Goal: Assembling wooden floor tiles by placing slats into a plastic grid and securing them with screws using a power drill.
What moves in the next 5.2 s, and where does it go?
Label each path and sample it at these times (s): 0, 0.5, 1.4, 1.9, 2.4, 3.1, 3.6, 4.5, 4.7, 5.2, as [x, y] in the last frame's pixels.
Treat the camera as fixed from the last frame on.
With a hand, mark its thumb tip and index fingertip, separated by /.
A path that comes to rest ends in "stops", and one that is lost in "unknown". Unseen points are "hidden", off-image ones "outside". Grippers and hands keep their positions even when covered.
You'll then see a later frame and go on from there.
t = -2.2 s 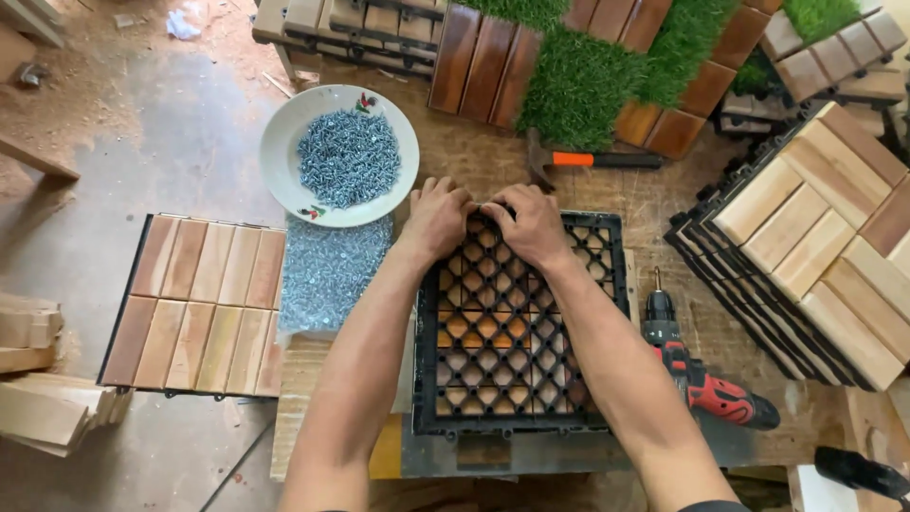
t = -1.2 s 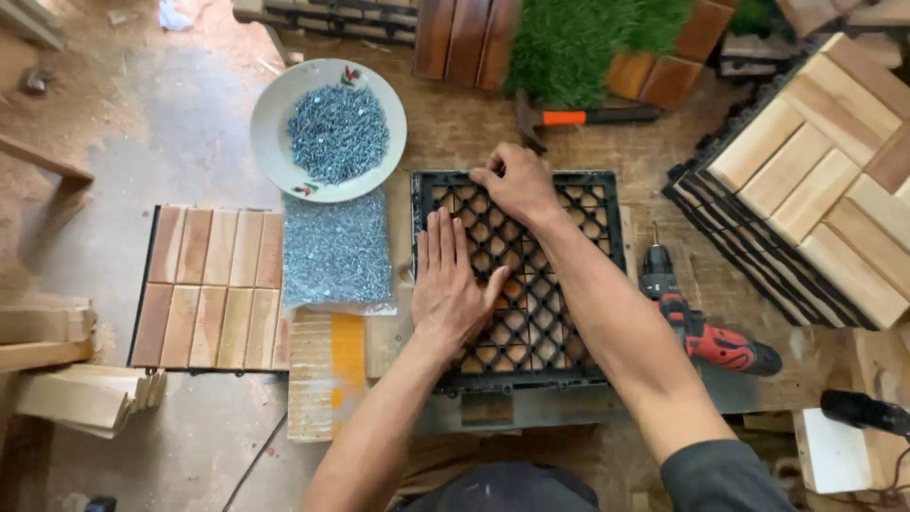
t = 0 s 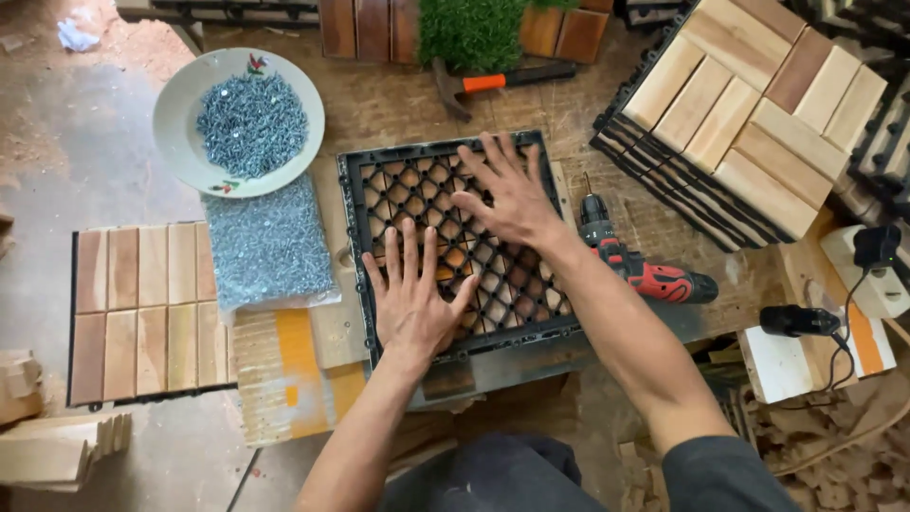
left hand: [477, 275]/[432, 225] [478, 277]/[431, 227] [479, 281]/[429, 228] [475, 279]/[429, 228] [478, 280]/[431, 229] [429, 211]/[399, 179] [432, 206]/[399, 176] [274, 152]/[253, 127] [268, 143]/[261, 132] [264, 149]/[249, 127]
right hand: [452, 196]/[458, 147] [486, 204]/[496, 156] [390, 152]/[399, 92] [357, 160]/[369, 104] [472, 227]/[479, 177] [481, 225]/[492, 178] [496, 280]/[512, 227] [635, 303]/[620, 230] [643, 300]/[616, 234] [623, 301]/[605, 239]

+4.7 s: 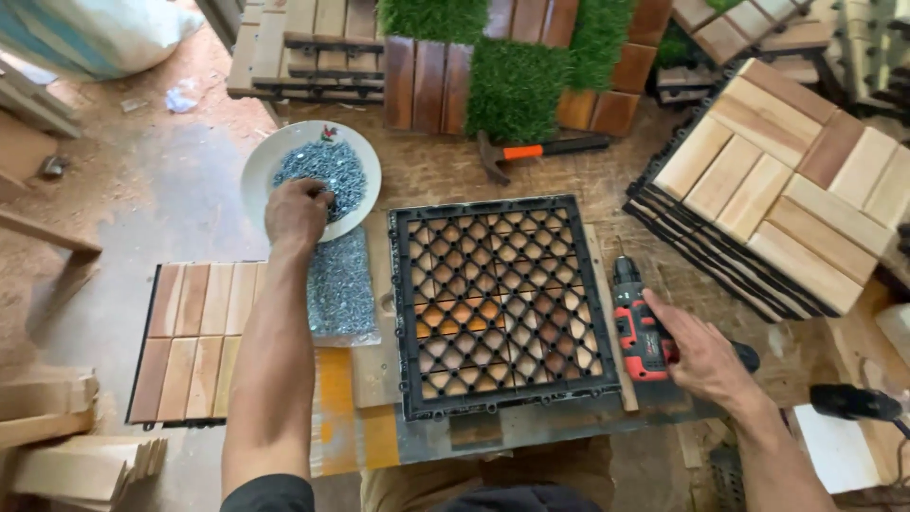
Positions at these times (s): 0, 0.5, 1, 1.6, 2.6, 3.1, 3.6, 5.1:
red and black cordless drill: [658, 340] [649, 339] [637, 326] [579, 280] [380, 235] [363, 249] [456, 243] [400, 177]
small silver screw: hidden hidden hidden hidden [303, 178] [312, 191] [371, 216] hidden
left hand: [329, 195]/[324, 185] [325, 199]/[314, 181] [339, 205]/[325, 189] [338, 203]/[324, 184] [310, 181]/[302, 173] [301, 196]/[309, 190] [361, 210]/[385, 220] [454, 257]/[369, 210]
right hand: [677, 361]/[648, 293] [656, 361]/[636, 296] [650, 363]/[636, 273] [590, 317]/[596, 248] [363, 273]/[365, 255] [334, 271]/[337, 242] [446, 267]/[440, 227] [384, 237]/[406, 203]

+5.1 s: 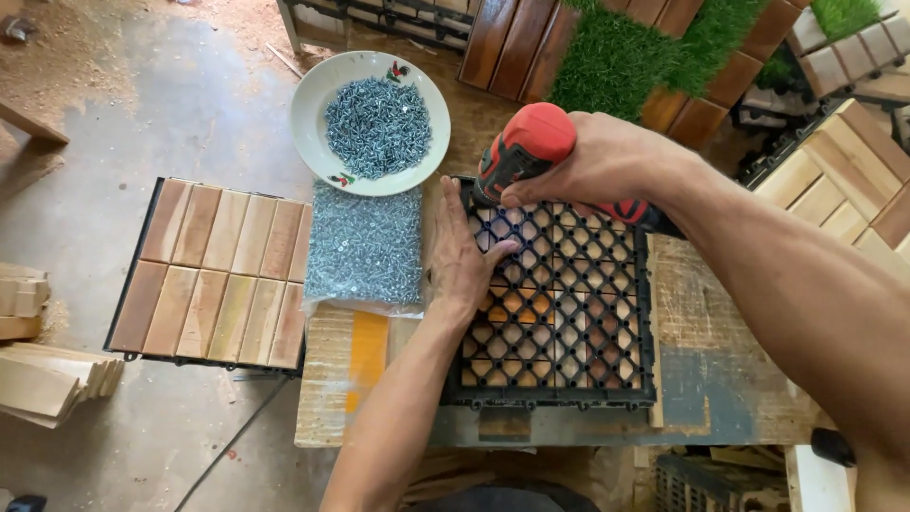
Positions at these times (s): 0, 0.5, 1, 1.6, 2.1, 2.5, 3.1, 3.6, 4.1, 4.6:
red and black cordless drill: [555, 164] [632, 200] [672, 276] [681, 299] [659, 317] [656, 327] [674, 212] [631, 174] [607, 157] [604, 158]
small silver screw: hidden hidden hidden [491, 211] [493, 222] [501, 221] [543, 210] [531, 206] hidden hidden
left hand: [517, 247]/[444, 178] [485, 216]/[442, 169] [388, 141]/[380, 141] [486, 211]/[481, 206] [485, 216]/[490, 223] [498, 220]/[506, 228] [549, 251]/[486, 188] [547, 252]/[487, 189] [546, 250]/[484, 188] [534, 250]/[489, 199]
right hand: [506, 225]/[523, 187] [575, 229]/[572, 191] [672, 242]/[656, 261] [680, 276]/[661, 279] [657, 335]/[655, 295] [638, 363]/[659, 287] [640, 199]/[645, 180] [565, 174]/[581, 169] [554, 174]/[571, 175] [538, 178]/[575, 172]

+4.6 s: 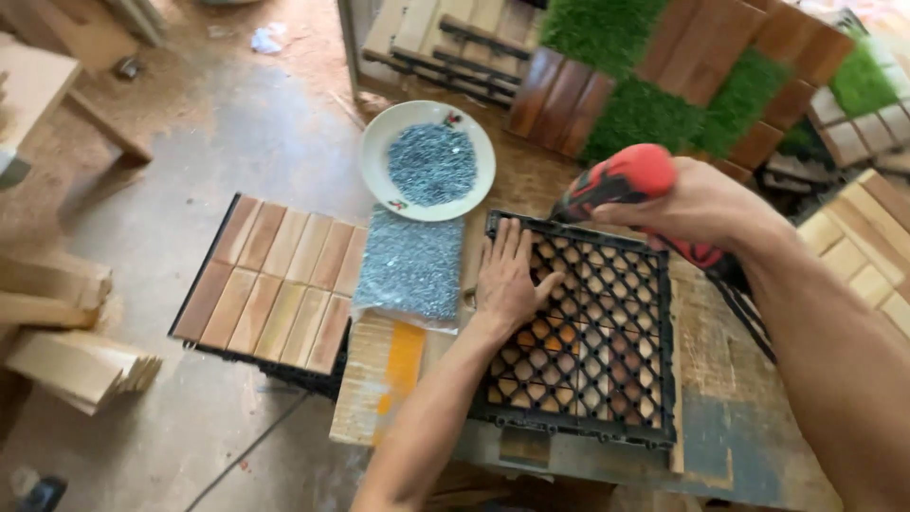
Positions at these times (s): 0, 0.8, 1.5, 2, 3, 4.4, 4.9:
red and black cordless drill: [637, 195] [590, 257] [750, 350] [744, 275] [678, 200] [548, 265] [576, 287]
small silver screw: hidden [431, 177] [584, 268] [621, 239] hidden hidden hidden
small silver screw: hidden hidden hidden hidden hidden [416, 165] [465, 190]
left hand: [565, 280]/[526, 231] [437, 174]/[433, 177] [578, 260]/[575, 262] [587, 278]/[540, 216] [588, 279]/[538, 217] [423, 161]/[416, 168] [453, 179]/[465, 184]
right hand: [578, 207]/[611, 206] [572, 243]/[572, 248] [718, 359]/[729, 379] [708, 271]/[718, 272] [637, 221]/[629, 203] [530, 263]/[517, 266] [533, 294]/[540, 294]

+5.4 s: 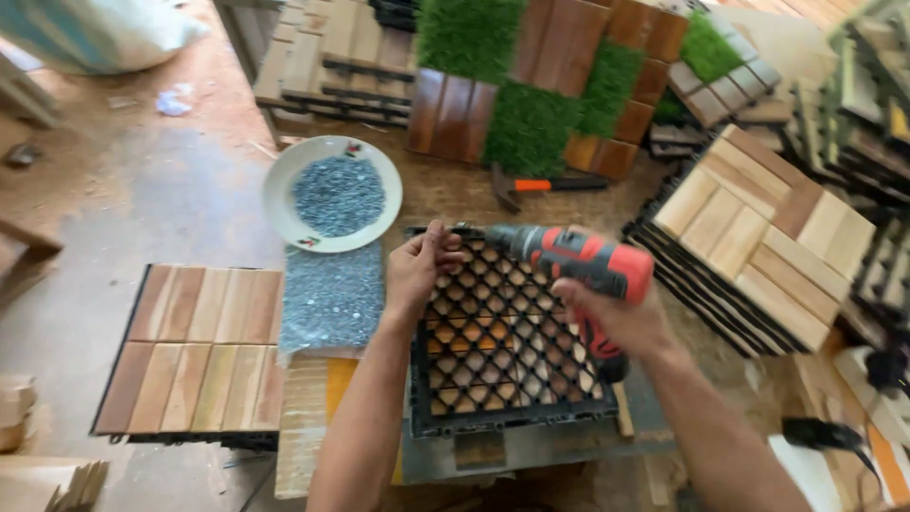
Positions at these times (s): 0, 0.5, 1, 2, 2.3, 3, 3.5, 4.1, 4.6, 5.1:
red and black cordless drill: [583, 276] [625, 238] [595, 205] [580, 192] [574, 239] [499, 292] [528, 299] [580, 316] [699, 251] [672, 227]
small silver screw: [455, 230] [521, 235] [514, 233] hidden hidden hidden hidden hidden hidden hidden
small silver screw: hidden hidden hidden hidden hidden hidden [379, 204] [453, 233] [583, 231] [571, 235]
left hand: [439, 224]/[455, 238] [536, 279]/[486, 234] [535, 281]/[487, 233] [536, 285]/[490, 235] [392, 223]/[372, 207] [360, 226]/[343, 220] [372, 202]/[368, 196] [442, 221]/[453, 228] [556, 261]/[526, 223] [570, 286]/[521, 227]
right hand: [547, 281]/[554, 278] [590, 245]/[600, 213] [553, 222]/[561, 195] [540, 198]/[556, 192] [549, 244]/[546, 222] [479, 274]/[489, 296] [489, 293]/[521, 333] [534, 311]/[549, 322] [673, 241]/[670, 254] [639, 225]/[645, 212]

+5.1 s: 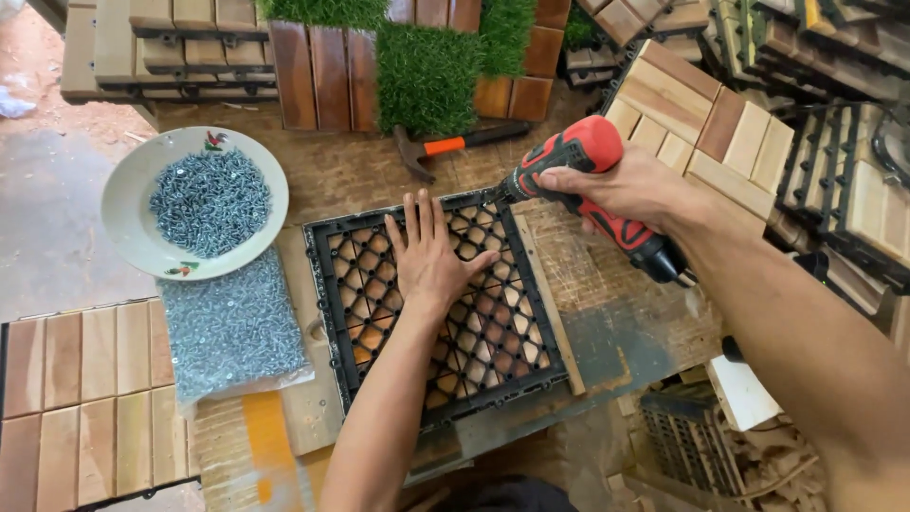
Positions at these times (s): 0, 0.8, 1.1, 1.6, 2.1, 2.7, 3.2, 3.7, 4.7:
red and black cordless drill: [586, 181] [546, 147] [545, 155] [516, 208] [354, 306] [374, 326] [438, 324] [528, 307] [595, 223]
small silver screw: hidden hidden hidden hidden hidden [204, 209] [300, 216] [395, 230] [502, 247]
left hand: [498, 254]/[435, 197] [499, 254]/[432, 198] [499, 254]/[432, 197] [323, 215]/[303, 198] [231, 220]/[225, 222] [205, 212]/[207, 206] [287, 214]/[301, 212] [384, 220]/[392, 226] [507, 276]/[452, 215]
right hand: [550, 185]/[557, 166] [507, 181]/[519, 177] [513, 194]/[517, 183] [480, 224]/[496, 233] [323, 296]/[342, 316] [325, 316]/[373, 346] [362, 354]/[396, 315] [497, 342]/[507, 267] [560, 241]/[566, 214]

